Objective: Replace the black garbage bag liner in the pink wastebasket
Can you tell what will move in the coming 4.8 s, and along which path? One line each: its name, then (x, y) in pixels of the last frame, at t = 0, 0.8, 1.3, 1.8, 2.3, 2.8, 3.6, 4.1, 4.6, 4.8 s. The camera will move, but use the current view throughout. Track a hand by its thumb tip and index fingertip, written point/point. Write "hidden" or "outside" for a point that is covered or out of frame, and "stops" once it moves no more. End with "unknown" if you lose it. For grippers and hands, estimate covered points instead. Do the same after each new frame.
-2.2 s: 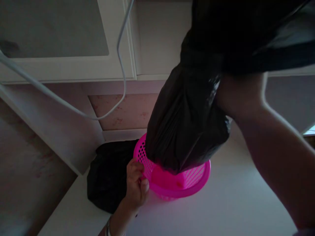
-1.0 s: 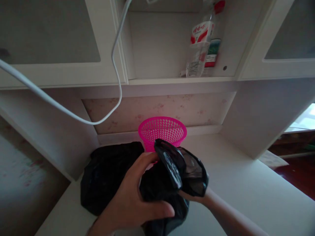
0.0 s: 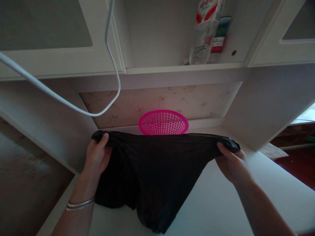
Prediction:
black garbage bag: (161, 178) (159, 177) (156, 179) (158, 178) (158, 185) (159, 198) (163, 199) (163, 206) (167, 203) (165, 203)
left hand: (110, 133)/(108, 134) (104, 139)/(107, 136) (91, 132)/(94, 133) (88, 134)/(84, 131) (117, 162)/(122, 146) (148, 155)/(151, 158) (162, 163)/(157, 164) (175, 183)/(174, 169) (176, 195)/(178, 191) (168, 194)/(171, 191)
right hand: (216, 142)/(216, 139) (218, 142)/(213, 138) (226, 143)/(226, 124) (222, 140)/(223, 138) (212, 164)/(198, 136) (174, 162)/(169, 163) (170, 171)/(171, 169) (166, 180)/(158, 168) (171, 160)/(176, 169) (180, 150)/(182, 160)

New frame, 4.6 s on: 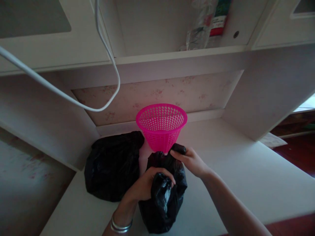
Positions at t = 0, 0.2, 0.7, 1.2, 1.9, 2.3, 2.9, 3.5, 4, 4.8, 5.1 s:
black garbage bag: (165, 197) (163, 197) (162, 200) (161, 203) (161, 204) (161, 203) (162, 203) (160, 206) (164, 208) (168, 200) (169, 201)
left hand: (174, 189)/(176, 185) (166, 188)/(169, 185) (168, 180)/(170, 181) (169, 178)/(169, 180) (171, 178)/(169, 179) (167, 170)/(167, 172) (163, 166)/(164, 170) (159, 162)/(161, 161) (169, 179)/(174, 174) (161, 179)/(170, 172) (159, 181)/(171, 176)
right hand: (168, 154)/(174, 163) (177, 144)/(180, 154) (179, 159)/(176, 157) (170, 173)/(168, 160) (163, 186)/(162, 162) (174, 176)/(164, 161) (172, 172)/(167, 158) (168, 196)/(160, 191) (173, 172)/(164, 165) (174, 178)/(170, 157) (168, 166)/(166, 170)

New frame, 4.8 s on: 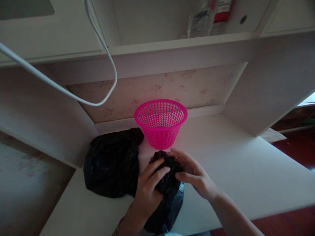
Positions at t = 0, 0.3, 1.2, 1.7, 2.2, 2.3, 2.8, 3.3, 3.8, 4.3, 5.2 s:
black garbage bag: (168, 198) (169, 199) (172, 202) (173, 200) (172, 199) (173, 199) (174, 198) (164, 187) (162, 199) (163, 204) (224, 145)
left hand: (161, 177)/(170, 170) (159, 178)/(172, 174) (163, 184)/(180, 180) (162, 182)/(178, 178) (171, 184)/(176, 177) (174, 188)/(176, 178) (169, 186)/(176, 183) (163, 221)/(165, 218) (171, 157)/(173, 162) (174, 145)/(184, 151) (147, 186)/(150, 189)
right hand: (175, 176)/(170, 154) (169, 163)/(166, 167) (176, 141)/(174, 146) (174, 155)/(173, 159) (180, 136)/(179, 140) (181, 134)/(180, 137) (172, 154)/(170, 158) (166, 142)/(168, 149) (171, 148)/(167, 144) (161, 172)/(159, 169) (225, 127)/(225, 129)

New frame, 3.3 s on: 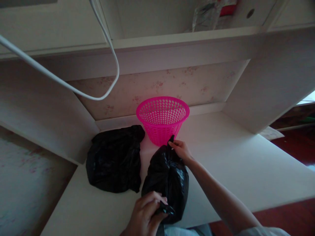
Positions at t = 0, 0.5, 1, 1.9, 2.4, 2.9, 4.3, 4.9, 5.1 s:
black garbage bag: (166, 182) (166, 192) (166, 197) (226, 142) (220, 142) stops
black garbage bag: (115, 159) (115, 159) (115, 159) (115, 159) (115, 159) (121, 170) (131, 188) (130, 185) (131, 178)
left hand: (167, 213)/(169, 211) (175, 153)/(176, 157) (179, 140)/(187, 147) (150, 181)/(152, 184) (137, 178)/(137, 169) (151, 196)/(152, 185) (99, 189)/(103, 192) (107, 191)/(109, 195) (95, 187)/(96, 185)
right hand: (168, 139)/(169, 145) (174, 143)/(170, 140) (164, 168)/(162, 165) (228, 123)/(227, 125) unknown

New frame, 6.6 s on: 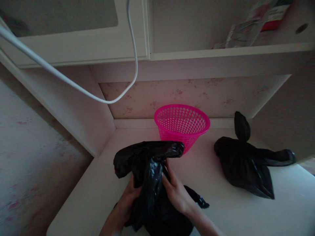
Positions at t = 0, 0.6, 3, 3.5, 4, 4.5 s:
black garbage bag: (152, 186) (144, 178) (193, 108) (190, 120) (187, 130) (188, 134)
left hand: (148, 184)/(144, 165) (139, 170)/(123, 155) (189, 122)/(183, 103) (139, 97)/(140, 103) (156, 120)/(154, 113) (158, 141)/(155, 126)
right hand: (160, 172)/(162, 156) (192, 146)/(190, 134) (195, 103)/(193, 92) unknown

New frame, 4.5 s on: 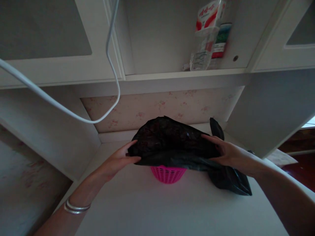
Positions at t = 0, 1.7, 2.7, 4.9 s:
black garbage bag: (170, 144) (165, 164) (162, 165) (155, 173)
left hand: (141, 155)/(139, 139) (133, 138)/(133, 139) (125, 169)/(140, 166) outside/(172, 215)
right hand: (204, 157)/(199, 134) (190, 133)/(189, 134) (193, 211)/(169, 179) unknown

